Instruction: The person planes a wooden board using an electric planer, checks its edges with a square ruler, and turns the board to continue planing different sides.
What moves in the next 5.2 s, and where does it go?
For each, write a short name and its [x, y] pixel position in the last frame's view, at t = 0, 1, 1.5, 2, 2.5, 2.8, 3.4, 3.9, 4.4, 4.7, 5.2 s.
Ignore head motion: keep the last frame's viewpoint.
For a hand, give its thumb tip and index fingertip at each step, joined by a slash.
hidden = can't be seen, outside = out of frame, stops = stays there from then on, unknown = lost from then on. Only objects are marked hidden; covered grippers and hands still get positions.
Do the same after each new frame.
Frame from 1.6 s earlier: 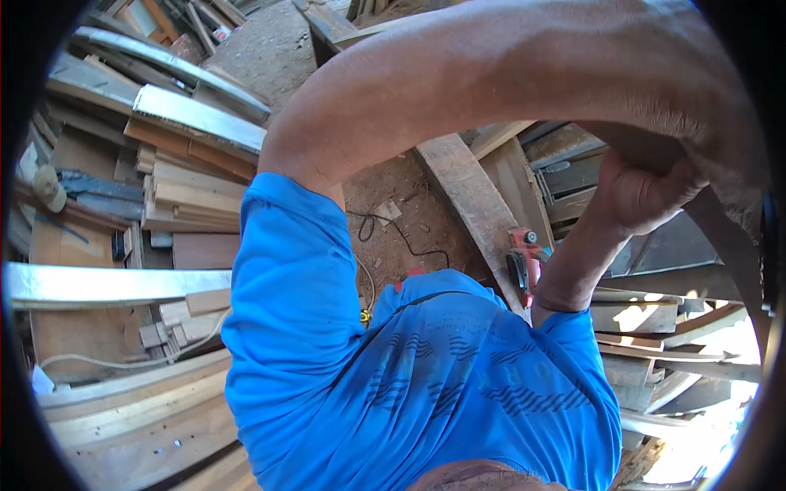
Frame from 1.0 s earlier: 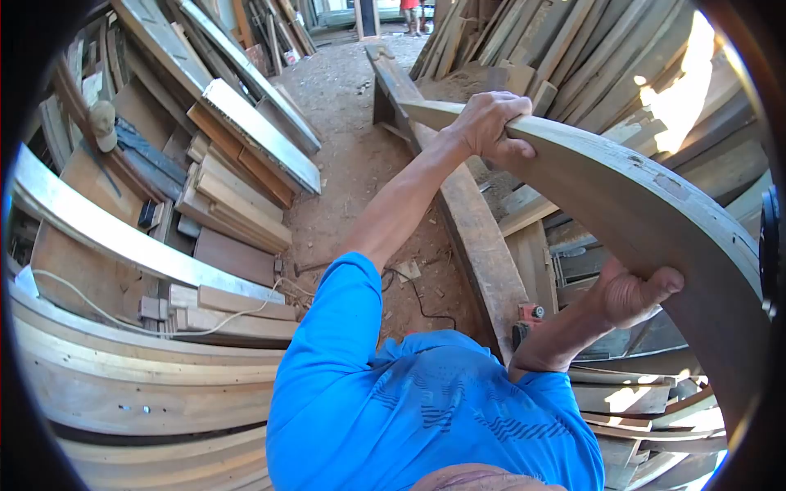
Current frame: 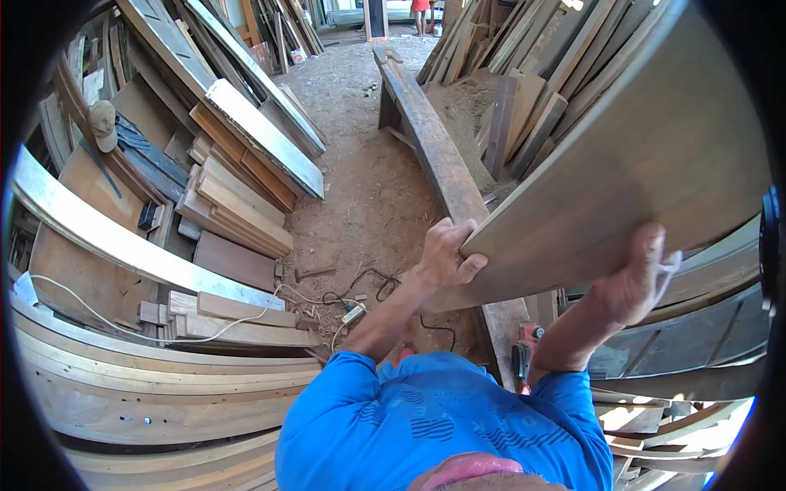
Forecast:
long wooden board: [577, 203] [555, 148] [577, 159] [530, 144] [516, 146] [532, 160] [483, 109] [468, 174] [431, 180] [420, 192] [427, 187]
left hand: [492, 265]/[477, 241] [448, 251]/[444, 241] [380, 341]/[374, 347] [365, 313]/[360, 312] [384, 268]/[385, 263] [450, 249]/[465, 246] [447, 224]/[500, 233] [432, 202]/[482, 210] [428, 219]/[442, 234] [421, 235]/[426, 246] [419, 199]/[411, 210]
right hand: [655, 228]/[664, 210] [539, 214]/[544, 197] [572, 210]/[581, 190] [539, 174]/[542, 169] [501, 194]/[514, 189] [490, 218]/[496, 216] [509, 144]/[502, 156] [475, 356]/[497, 350] [420, 415]/[432, 423] [416, 422]/[428, 431] [431, 350]/[442, 351]

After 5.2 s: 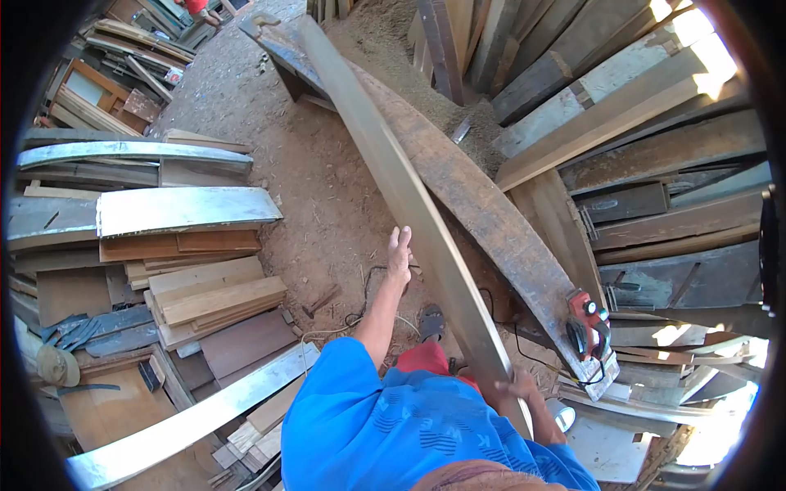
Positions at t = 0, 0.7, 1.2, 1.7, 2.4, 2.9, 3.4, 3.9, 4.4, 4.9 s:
long wooden board: [405, 196] [434, 255] [447, 277] [443, 273] [437, 226] [437, 233] [451, 238] [545, 317] [683, 432] [696, 459]
left hand: [407, 229]/[398, 232] [468, 331]/[468, 327] [469, 337]/[461, 332] [483, 374]/[474, 368] [487, 364]/[490, 362] [484, 351]/[497, 344] [524, 351]/[508, 339] [552, 391]/[574, 361] [653, 476]/[700, 397] unknown
right hand: [496, 386]/[505, 375] [499, 292]/[501, 286] [511, 373]/[504, 378] [499, 382]/[501, 364] [510, 376]/[519, 361] [515, 376]/[519, 363] [527, 375]/[535, 362] [612, 384]/[605, 375] [621, 367]/[618, 359] [612, 362]/[610, 352]

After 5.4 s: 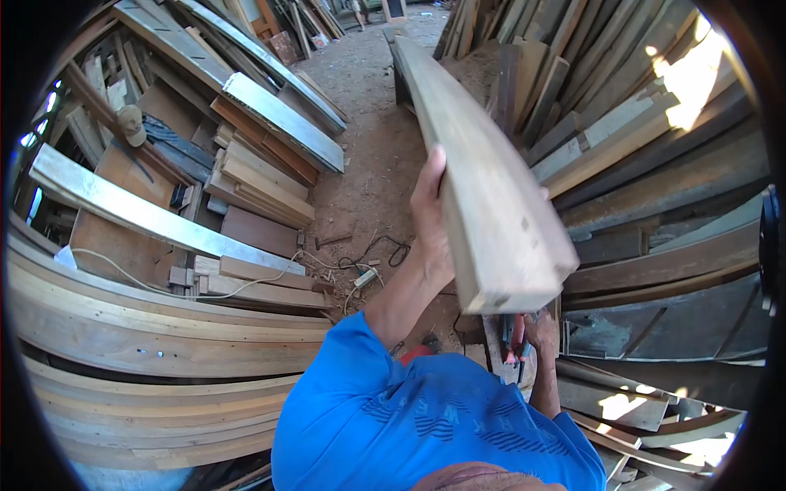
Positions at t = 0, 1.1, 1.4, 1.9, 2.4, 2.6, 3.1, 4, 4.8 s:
long wooden board: [473, 166] [452, 225] [450, 198] [450, 197] [456, 190] [464, 215] [465, 224] [461, 216] [461, 216]
red electric planer: [516, 334] [516, 334] [516, 334] [516, 334] [516, 334] [516, 334] [519, 326] [504, 329] [481, 234]
left hand: [431, 152]/[511, 154] [476, 320]/[443, 300] [482, 326]/[451, 302] [488, 324]/[462, 301] [497, 275]/[475, 262] [498, 275]/[476, 259] [500, 266]/[475, 253] [477, 389]/[478, 385] [464, 357]/[461, 350]
right hand: [527, 316]/[532, 309] [464, 351]/[469, 343] [466, 351]/[481, 344] [475, 352]/[488, 345] [487, 303]/[496, 298] [516, 281]/[520, 276] [518, 323]/[521, 323] [519, 325]/[514, 332] [488, 214]/[488, 231]

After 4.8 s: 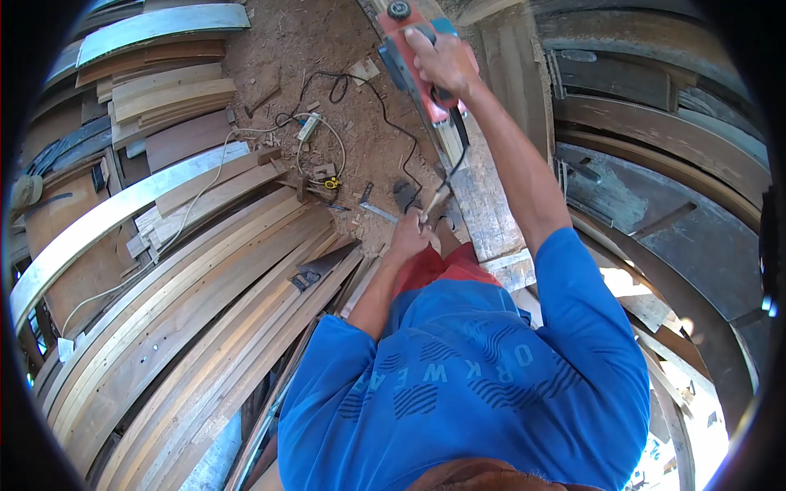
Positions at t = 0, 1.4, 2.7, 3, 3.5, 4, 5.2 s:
red electric planer: [415, 59] [447, 97] outside outside [474, 193] [410, 43] [418, 47]
left hand: [427, 229]/[422, 218] [395, 234]/[392, 230] [366, 157]/[363, 155] [371, 183]/[369, 181] [401, 234]/[401, 226] [400, 167]/[397, 164] [433, 153]/[432, 136]
right hand: [408, 34]/[418, 59] [443, 82]/[447, 112] outside outside [484, 217]/[481, 216] [404, 26]/[410, 47] [416, 44]/[418, 57]

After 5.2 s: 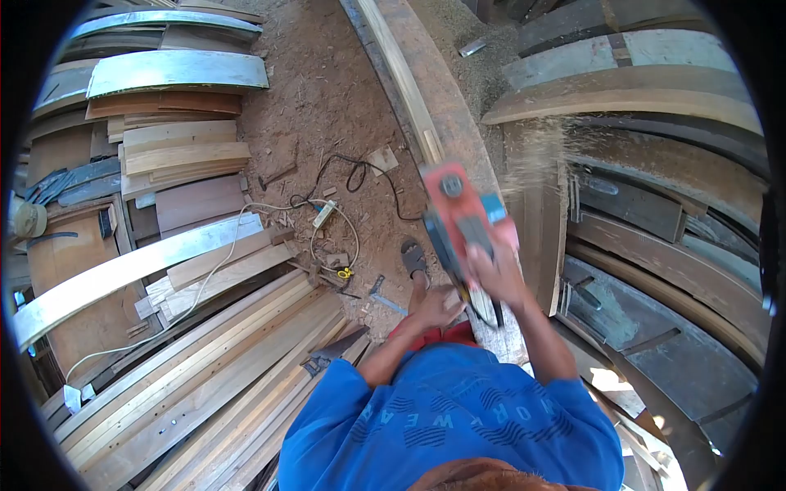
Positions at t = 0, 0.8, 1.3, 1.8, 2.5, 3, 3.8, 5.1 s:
long wooden board: [399, 74] [399, 74] [399, 74] [399, 74] [399, 74] [399, 74] [399, 74] [433, 158]
red electric planer: [467, 227] [377, 40] [375, 26] [476, 239] outside [397, 79] [492, 334] [523, 352]
left hand: [459, 304]/[459, 285] [413, 126]/[406, 118] [409, 131]/[400, 124] [410, 129]/[409, 124] [408, 129]/[396, 122] [409, 127]/[397, 120] [428, 314]/[423, 312] [485, 269]/[466, 245]
right hand: [472, 244]/[468, 248] [375, 20]/[383, 41] outside/[375, 15] [475, 267]/[476, 260] outside [389, 22]/[392, 42] [499, 373]/[498, 353] [527, 368]/[523, 367]

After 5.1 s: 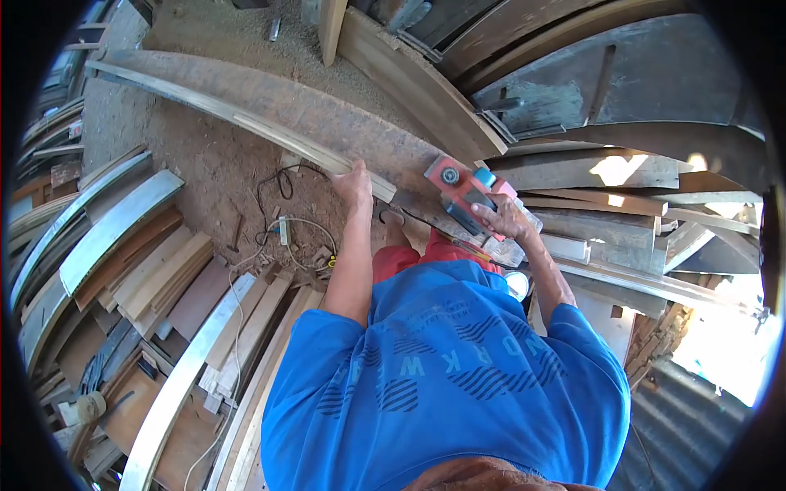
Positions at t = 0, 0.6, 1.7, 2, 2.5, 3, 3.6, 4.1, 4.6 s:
long wooden board: [258, 125] [259, 147] [197, 171] [122, 136] [109, 138] [122, 142] [158, 168] [149, 130] [100, 114]
red electric planer: [473, 199] [458, 204] [452, 230] stops
left hand: [359, 158]/[332, 155] [352, 208]/[343, 183] [150, 368]/[126, 354] unknown
right hand: [473, 207]/[479, 212] [451, 186]/[460, 171] [247, 461]/[194, 342] unknown

